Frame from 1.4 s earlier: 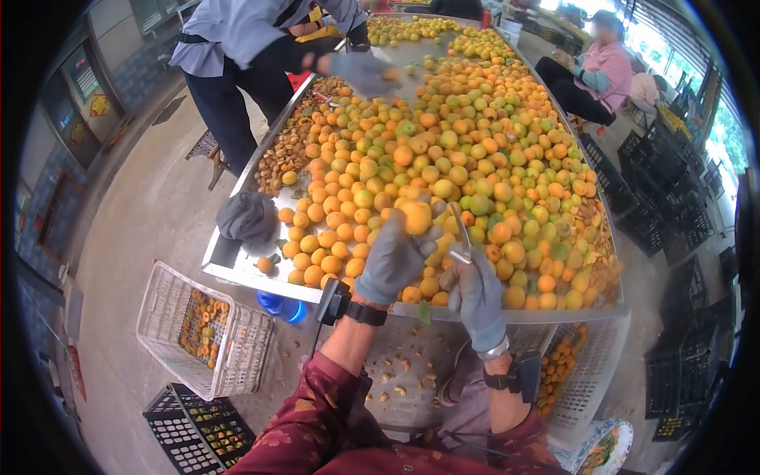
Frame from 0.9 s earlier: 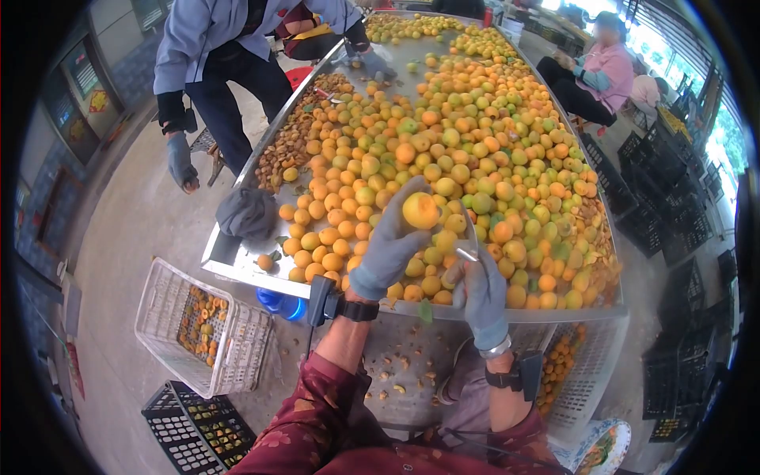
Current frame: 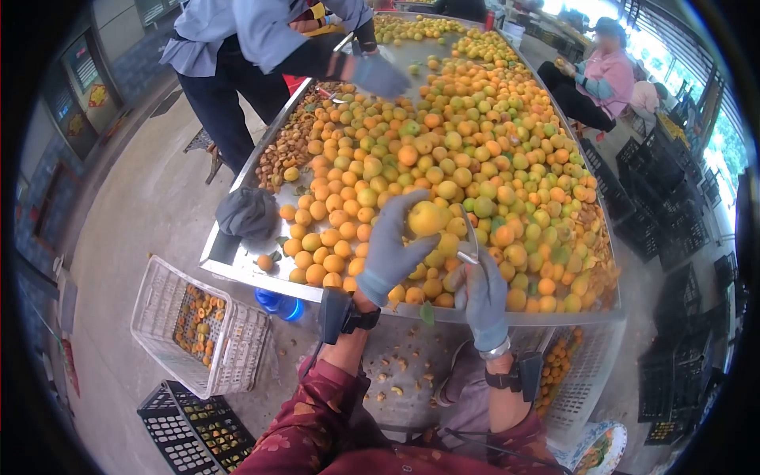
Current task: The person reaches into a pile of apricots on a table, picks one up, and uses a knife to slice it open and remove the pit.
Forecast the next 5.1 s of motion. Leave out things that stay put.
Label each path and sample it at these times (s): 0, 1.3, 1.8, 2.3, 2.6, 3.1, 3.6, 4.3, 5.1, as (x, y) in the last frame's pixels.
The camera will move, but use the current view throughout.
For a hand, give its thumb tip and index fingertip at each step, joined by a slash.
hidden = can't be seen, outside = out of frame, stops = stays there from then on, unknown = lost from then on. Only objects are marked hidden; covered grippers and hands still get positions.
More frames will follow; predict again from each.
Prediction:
yellow-orange apricot: (425, 218) (438, 236) (466, 273) (473, 280) (474, 281) (473, 279) (473, 266) (449, 250) (440, 247)
red-handled curved knife: (473, 254) (492, 251) (536, 256) (549, 258) (550, 258) (546, 260) (541, 256) (473, 252) (459, 252)
left hand: (430, 238)/(423, 197) (440, 256)/(440, 214) (459, 286)/(473, 255) (470, 295)/(480, 265) (472, 296)/(481, 270) (471, 295)/(481, 268) (470, 282)/(481, 250) (453, 264)/(454, 232) (447, 260)/(445, 228)
right hand: (473, 264)/(461, 249) (498, 249)/(479, 242) (557, 249)/(542, 228) (562, 253)/(550, 232) (561, 254)/(551, 231) (552, 252)/(544, 237) (558, 243)/(546, 234) (465, 253)/(473, 230) (452, 253)/(463, 229)

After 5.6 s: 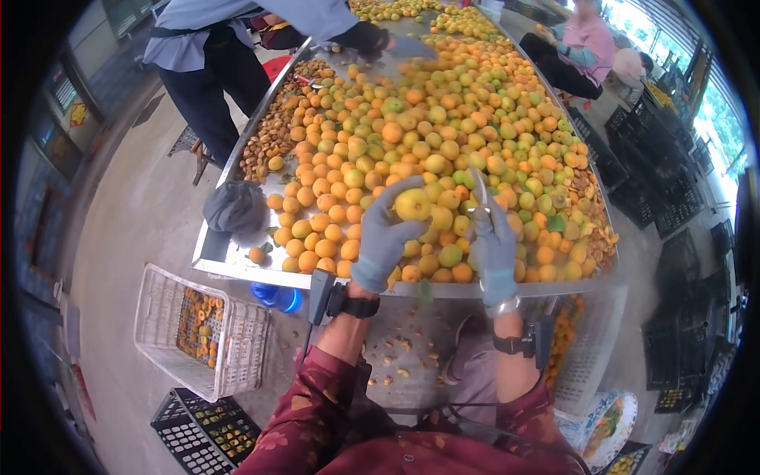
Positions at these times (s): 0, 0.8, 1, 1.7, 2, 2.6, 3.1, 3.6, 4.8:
yellow-orange apricot: (413, 205) (412, 196) (406, 191) (410, 194) (415, 200) (412, 193) (409, 197) (404, 192) (414, 209)
red-handled curved knife: (487, 213) (457, 227) (453, 233) (456, 235) (457, 238) (448, 239) (447, 244) (454, 235) (456, 247)
left hand: (425, 225)/(418, 182) (418, 213)/(417, 174) (413, 209)/(405, 169) (414, 212)/(404, 169) (416, 222)/(415, 174) (426, 211)/(413, 172) (415, 210)/(411, 177) (414, 209)/(405, 169) (418, 226)/(419, 186)
right hand: (480, 210)/(482, 193) (459, 227)/(446, 224) (447, 240)/(446, 231) (449, 241)/(454, 230) (449, 246)/(450, 232) (447, 243)/(445, 234) (450, 235)/(430, 242) (454, 240)/(443, 238) (456, 248)/(441, 258)

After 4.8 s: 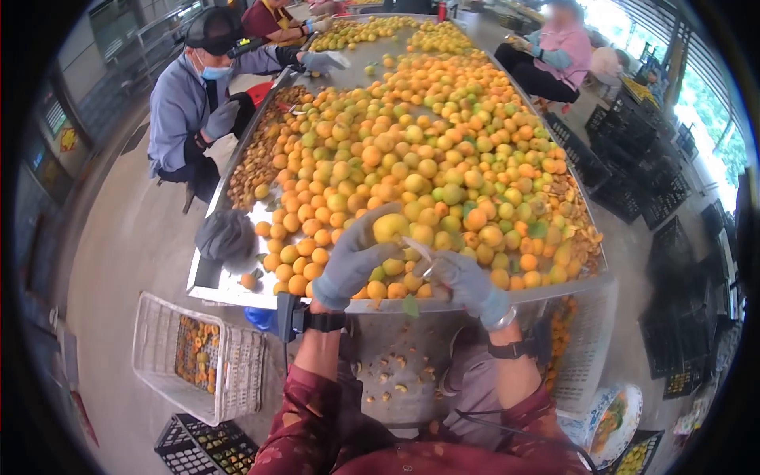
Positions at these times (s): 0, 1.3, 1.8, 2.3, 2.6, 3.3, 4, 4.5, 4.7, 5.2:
yellow-orange apricot: (391, 229) (393, 226) (415, 238) (427, 235) (436, 238) (439, 237) (452, 238) (391, 222) (396, 225) (392, 231)
red-handled curved knife: (433, 262) (448, 245) (445, 246) (448, 245) (461, 239) (465, 240) (468, 246) (449, 244) (438, 251) (425, 255)
left hand: (395, 246)/(395, 207) (398, 237)/(399, 203) (413, 256)/(417, 209) (420, 268)/(431, 216) (426, 260)/(423, 214) (422, 256)/(417, 256) (423, 258)/(419, 224) (399, 239)/(391, 198) (401, 245)/(397, 200) (401, 252)/(395, 206)
right hand: (433, 263)/(421, 273) (459, 231)/(436, 246) (428, 243)/(434, 229) (424, 248)/(432, 233) (435, 239)/(442, 227) (451, 232)/(449, 237) (475, 223)/(459, 242) (451, 247)/(440, 238) (433, 258)/(429, 245) (418, 262)/(423, 257)

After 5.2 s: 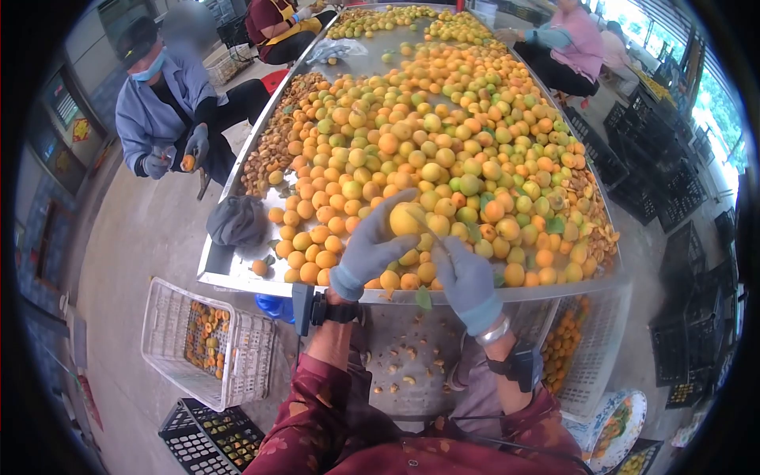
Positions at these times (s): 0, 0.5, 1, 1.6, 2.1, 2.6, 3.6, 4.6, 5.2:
left hand: (415, 242)/(411, 195) (415, 234)/(417, 201) (415, 229)/(410, 204) (407, 223)/(421, 219) (417, 220)/(416, 211) (411, 219)/(415, 206) (406, 218)/(413, 209) (385, 207)/(412, 210) (385, 207)/(406, 195)
right hand: (433, 253)/(439, 248) (423, 252)/(434, 253) (435, 257)/(443, 252) (423, 253)/(431, 256) (431, 254)/(438, 251) (426, 254)/(432, 254) (427, 258)/(436, 258) (419, 255)/(430, 256) (417, 255)/(427, 253)

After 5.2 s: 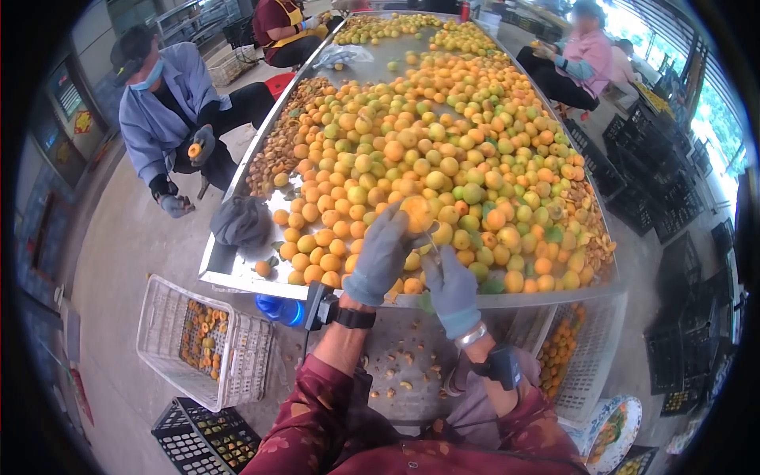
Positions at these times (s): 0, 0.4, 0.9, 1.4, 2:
yellow-orange apricot: (416, 215) (411, 217) (448, 252) (452, 253) (435, 243)
red-handled curved knife: (436, 252) (475, 249) (467, 260) (463, 263) (465, 251)
left hand: (394, 212)/(413, 201) (408, 221)/(413, 196) (460, 264)/(455, 222) (462, 252)/(457, 230) (396, 216)/(428, 215)
right hand: (423, 260)/(433, 258) (464, 237)/(460, 239) (465, 233)/(453, 249) (464, 243)/(445, 251) (470, 234)/(448, 241)

